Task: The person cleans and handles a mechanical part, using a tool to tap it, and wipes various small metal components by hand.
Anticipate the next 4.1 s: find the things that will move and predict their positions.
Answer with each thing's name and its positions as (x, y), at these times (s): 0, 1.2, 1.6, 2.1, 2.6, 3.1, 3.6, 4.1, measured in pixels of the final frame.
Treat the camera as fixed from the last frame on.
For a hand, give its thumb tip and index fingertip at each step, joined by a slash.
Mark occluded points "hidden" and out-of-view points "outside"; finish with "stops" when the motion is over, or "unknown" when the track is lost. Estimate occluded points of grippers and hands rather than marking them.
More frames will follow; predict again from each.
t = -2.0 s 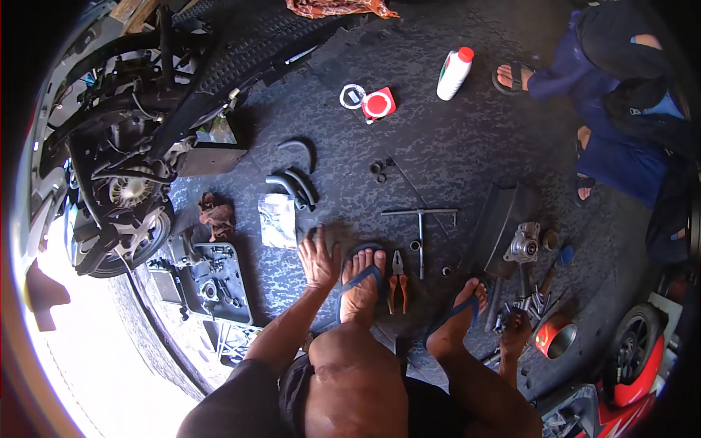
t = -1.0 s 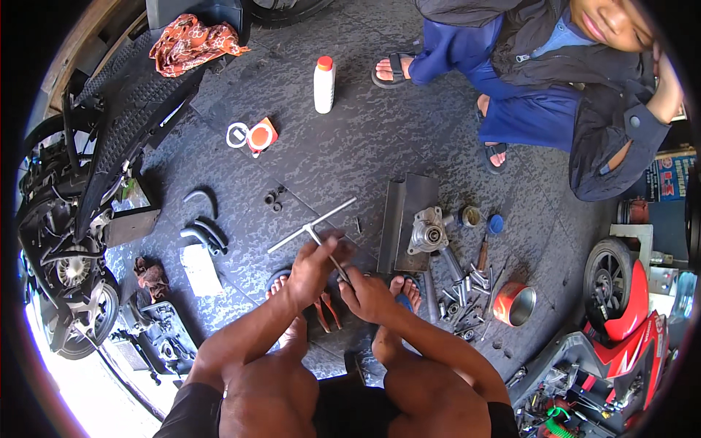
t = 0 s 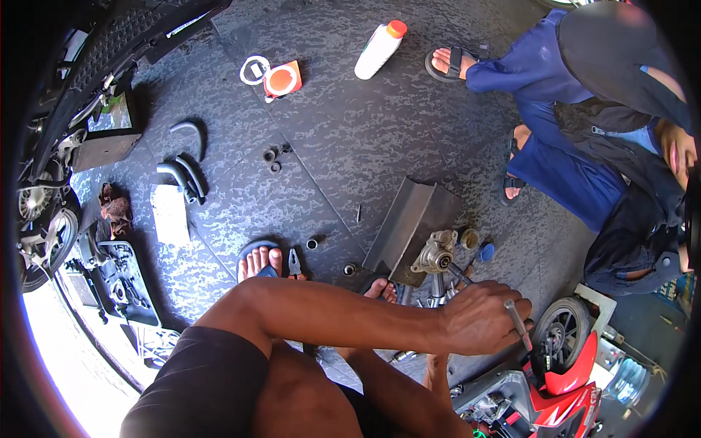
T-handle socket wrench: (508, 308) (313, 171) (320, 165) stops
long steel socket: hidden hidden hidden hidden (399, 310) (398, 310) (431, 315) (441, 265)
left hand: (522, 330)/(512, 318) (299, 216)/(292, 205) (205, 271)/(207, 267) (225, 201)/(223, 194) (243, 206)/(241, 202) (252, 211)/(249, 205) (269, 217)/(266, 212) (315, 225)/(314, 220)
right hand: (423, 339)/(426, 333) (372, 304)/(378, 295) (362, 323)/(367, 317) (447, 338)/(450, 337) (389, 333)/(391, 330) (402, 321)/(408, 318) (436, 317)/(431, 312) (439, 276)/(454, 264)

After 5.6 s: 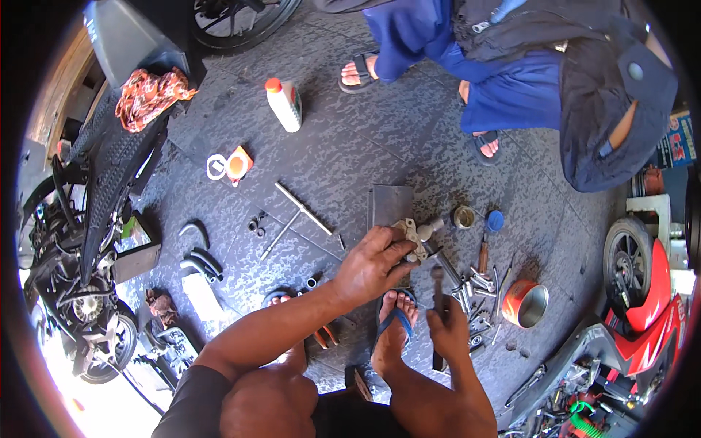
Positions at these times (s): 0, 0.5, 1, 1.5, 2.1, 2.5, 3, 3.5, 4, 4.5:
cast metal pump housing: (410, 239) (409, 235) (414, 236) (411, 238) (411, 239) (414, 237) (404, 248) (407, 247) (415, 265) (395, 274)
dark metal-handled hammer: (439, 301) (445, 289) (455, 288) (510, 331) (453, 283) (458, 278) (437, 311) (430, 324) stops
long steel socket: hidden hidden hidden hidden hidden hidden (340, 220) (330, 244) (332, 247) (375, 282)
left hand: (409, 268)/(413, 244) (410, 268)/(416, 246) (409, 264)/(413, 242) (409, 264)/(410, 242) (409, 259)/(410, 237) (412, 262)/(412, 241) (348, 228)/(344, 227) (332, 250)/(326, 246) (338, 257)/(332, 250) (385, 298)/(387, 262)
right hand: (434, 309)/(437, 301) (442, 317)/(455, 292) (454, 314)/(461, 292) (466, 332)/(471, 311) (448, 305)/(462, 297) (448, 297)/(455, 296) (433, 323)/(447, 314) (398, 276)/(417, 234) (427, 276)/(426, 242) (416, 293)/(421, 255)

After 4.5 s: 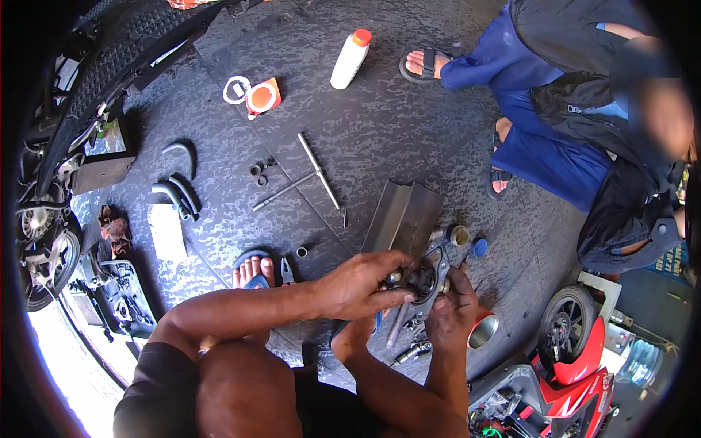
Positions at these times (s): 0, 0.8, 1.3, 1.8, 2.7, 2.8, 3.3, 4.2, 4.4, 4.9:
cast metal pump housing: (425, 279) (415, 252) (414, 252) (414, 252) (405, 247) (405, 248) (409, 249) (419, 244) (421, 240) (415, 243)
dark metal-handled hammer: (398, 324) (398, 324) (398, 324) (406, 309) (393, 303) (394, 302) (448, 316) (480, 323) (451, 295) (496, 326)
long steel socket: (394, 278) (364, 226) (392, 251) (408, 251) (400, 246) (401, 249) (406, 256) hidden hidden hidden
left hand: (407, 298)/(415, 264) (367, 241)/(374, 230) (393, 264)/(404, 244) (397, 257)/(419, 241) (395, 252)/(408, 240) (397, 256)/(411, 243) (400, 264)/(413, 246) (409, 270)/(420, 250) stops
right hand: (440, 301)/(441, 265) (408, 266)/(429, 244) (426, 289)/(452, 270) (397, 327)/(414, 319) (383, 316)/(399, 311) (385, 316)/(398, 312) (433, 340)/(438, 325) (449, 343)/(461, 317) (441, 334)/(452, 311) (469, 355)/(476, 330)

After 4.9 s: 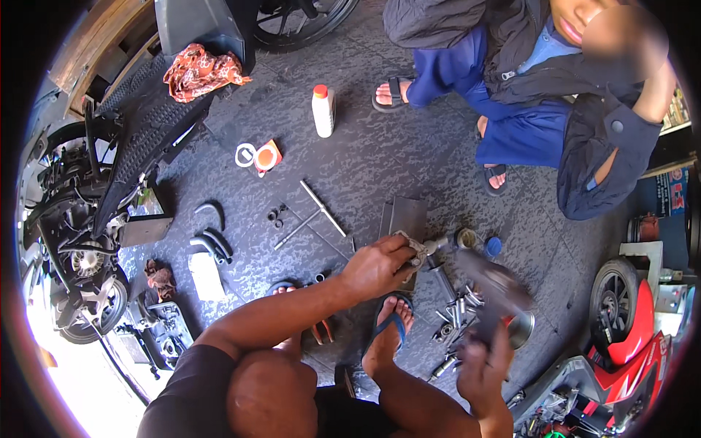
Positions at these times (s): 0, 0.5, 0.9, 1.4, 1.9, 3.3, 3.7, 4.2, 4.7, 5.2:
cast metal pump housing: (415, 251) (421, 250) (420, 252) (421, 252) (414, 257) (406, 275) (403, 268) (412, 256) (400, 263) (397, 262)
dark metal-handled hammer: (492, 307) (498, 323) (485, 315) (444, 287) (434, 318) (428, 332) stops
left hand: (410, 272)/(414, 255) (414, 271)/(417, 254) (414, 270)/(417, 255) (412, 270)/(416, 252) (354, 259)/(344, 255) (383, 265)/(400, 271) (385, 271)/(404, 265) (389, 285)/(392, 258) (384, 290)/(388, 240) (374, 256)/(387, 249)
right hand: (469, 341)/(474, 316) (459, 332)/(468, 313) (448, 327)/(457, 315) (440, 315)/(445, 310) (432, 331)/(446, 324) (386, 302)/(413, 253) (386, 300)/(416, 244) (402, 301)/(426, 233) (430, 292)/(413, 233) (446, 274)/(412, 245)

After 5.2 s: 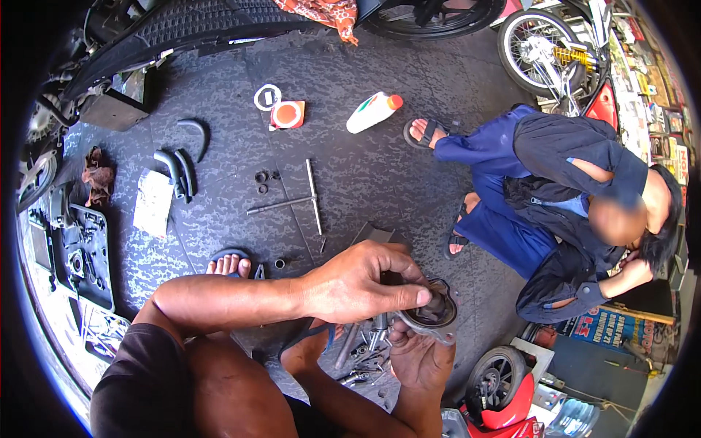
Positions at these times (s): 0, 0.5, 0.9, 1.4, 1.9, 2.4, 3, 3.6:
cast metal pump housing: (429, 309) (428, 307) (412, 297) (381, 285) stops
left hand: (424, 303)/(420, 294) (412, 304)/(416, 292) (383, 265)/(389, 261) (342, 257)/(342, 255) (300, 238)/(300, 235) (254, 251)/(251, 249) (255, 240)/(252, 237) (275, 250)/(274, 246)
right hand: (458, 329)/(426, 292) (449, 326)/(429, 292) (413, 311)/(421, 289) (373, 296)/(392, 280) (397, 338)/(400, 333) (302, 372)/(306, 370) (346, 366)/(346, 366) (369, 332)/(380, 330)

